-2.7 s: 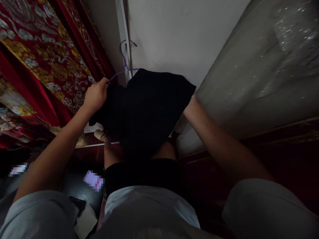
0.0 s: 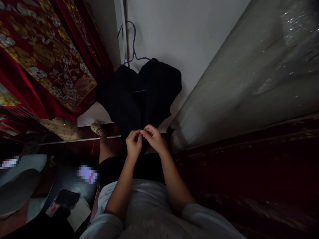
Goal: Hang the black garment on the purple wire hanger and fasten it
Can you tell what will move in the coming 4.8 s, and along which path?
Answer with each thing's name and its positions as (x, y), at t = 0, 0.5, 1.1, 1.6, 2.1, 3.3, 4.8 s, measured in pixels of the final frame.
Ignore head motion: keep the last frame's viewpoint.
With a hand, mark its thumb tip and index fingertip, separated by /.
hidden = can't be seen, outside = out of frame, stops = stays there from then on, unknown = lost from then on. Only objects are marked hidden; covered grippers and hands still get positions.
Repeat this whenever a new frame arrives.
black garment: (141, 101) (137, 102) (138, 108) (135, 109) (132, 98) (134, 122) (144, 104)
purple wire hanger: (134, 56) (134, 56) (134, 56) (134, 56) (134, 56) (134, 56) (126, 55)
left hand: (140, 133)/(142, 132) (137, 134)/(139, 133) (136, 89)/(137, 85) (135, 85)/(133, 87) (111, 106)/(111, 112) (116, 125)/(116, 126) (115, 71)/(111, 69)
right hand: (141, 131)/(143, 133) (136, 117)/(134, 121) (138, 78)/(137, 88) (134, 87)/(136, 96) (136, 106)/(135, 111) (138, 90)/(137, 89) unknown

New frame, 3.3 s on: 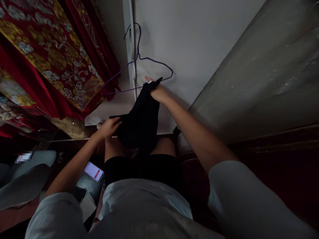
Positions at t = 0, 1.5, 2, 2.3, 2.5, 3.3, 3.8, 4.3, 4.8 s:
black garment: (141, 121) (151, 103) (149, 106) (156, 89) (132, 112) (134, 108) (138, 97) (141, 104) (141, 102)
purple wire hanger: (138, 57) (134, 55) (139, 54) (158, 19) (103, 55) (113, 58) (120, 44) (133, 55) (131, 59)
left hand: (122, 124)/(122, 125) (123, 71)/(119, 69) (114, 80)/(114, 79) (114, 66)/(113, 62) (111, 63)/(120, 71) (101, 83)/(100, 78) (133, 107)/(134, 106) (142, 127)/(141, 129) (140, 131)/(138, 126)

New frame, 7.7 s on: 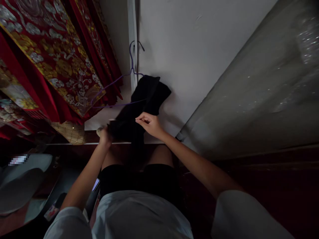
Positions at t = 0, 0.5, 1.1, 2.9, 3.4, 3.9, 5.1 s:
black garment: (137, 112) (135, 142) (141, 132) (142, 117) (129, 136) (113, 159) (128, 113)
purple wire hanger: (133, 71) (133, 71) (133, 71) (131, 69) (128, 89) (125, 114) (139, 69)
right hand: (136, 120)/(136, 121) (133, 140)/(130, 133) (148, 99)/(147, 100) unknown

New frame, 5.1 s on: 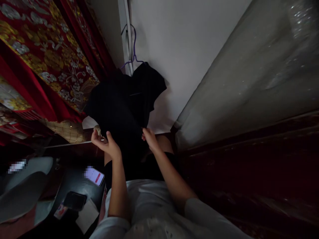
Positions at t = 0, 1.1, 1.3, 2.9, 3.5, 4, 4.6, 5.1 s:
black garment: (126, 108) (137, 103) (138, 103) (141, 116) (145, 144) (142, 124) (149, 114) (145, 117)
purple wire hanger: (134, 57) (134, 57) (134, 57) (134, 57) (134, 57) (134, 57) (146, 52) (143, 55)
left hand: (108, 131)/(98, 130) (142, 134)/(143, 134) (143, 134)/(144, 135) (118, 123)/(122, 124) (137, 118)/(137, 113) (126, 125)/(122, 128) (109, 100)/(108, 104) (102, 99)/(100, 102)
right hand: (140, 129)/(143, 134) (144, 131)/(146, 135) (145, 132)/(148, 137) (148, 125)/(151, 130) (143, 127)/(142, 129) (151, 96)/(152, 97) (170, 84)/(171, 88) (165, 90)/(167, 93)

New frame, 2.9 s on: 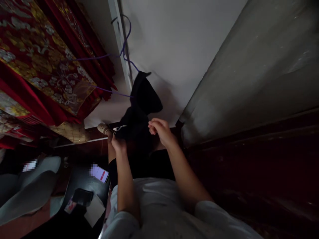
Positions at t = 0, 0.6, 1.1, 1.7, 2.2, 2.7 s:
black garment: (140, 113) (143, 143) (141, 121) (148, 111) (144, 114) (139, 117)
purple wire hanger: (123, 53) (123, 53) (123, 53) (138, 42) (137, 46) (135, 46)
left hand: (116, 121)/(121, 122) (134, 116)/(134, 110) (124, 123)/(121, 126) (106, 98)/(104, 102) (97, 97)/(96, 101) (98, 107)/(97, 110)
right hand: (147, 122)/(150, 127) (141, 124)/(141, 126) (150, 91)/(151, 91) (169, 76)/(171, 80) (164, 83)/(167, 87) (160, 90)/(164, 90)

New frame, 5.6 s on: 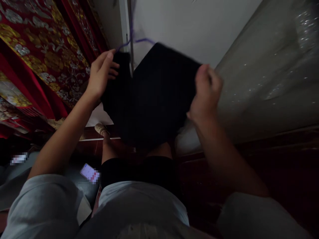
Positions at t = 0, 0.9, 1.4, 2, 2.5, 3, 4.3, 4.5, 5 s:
black garment: (150, 96) (123, 127) (132, 100) (133, 110) (138, 101) (138, 103) (135, 106) (134, 107) (136, 110)
purple wire hanger: (132, 40) (96, 89) (114, 36) (126, 56) stops
left hand: (109, 51)/(116, 53) (103, 93)/(104, 76) (95, 95)/(96, 86) (130, 126)/(128, 129) (139, 130)/(140, 129) (143, 131)/(143, 126) (147, 137)/(145, 142) (150, 136)/(149, 138) (139, 80)/(140, 82)

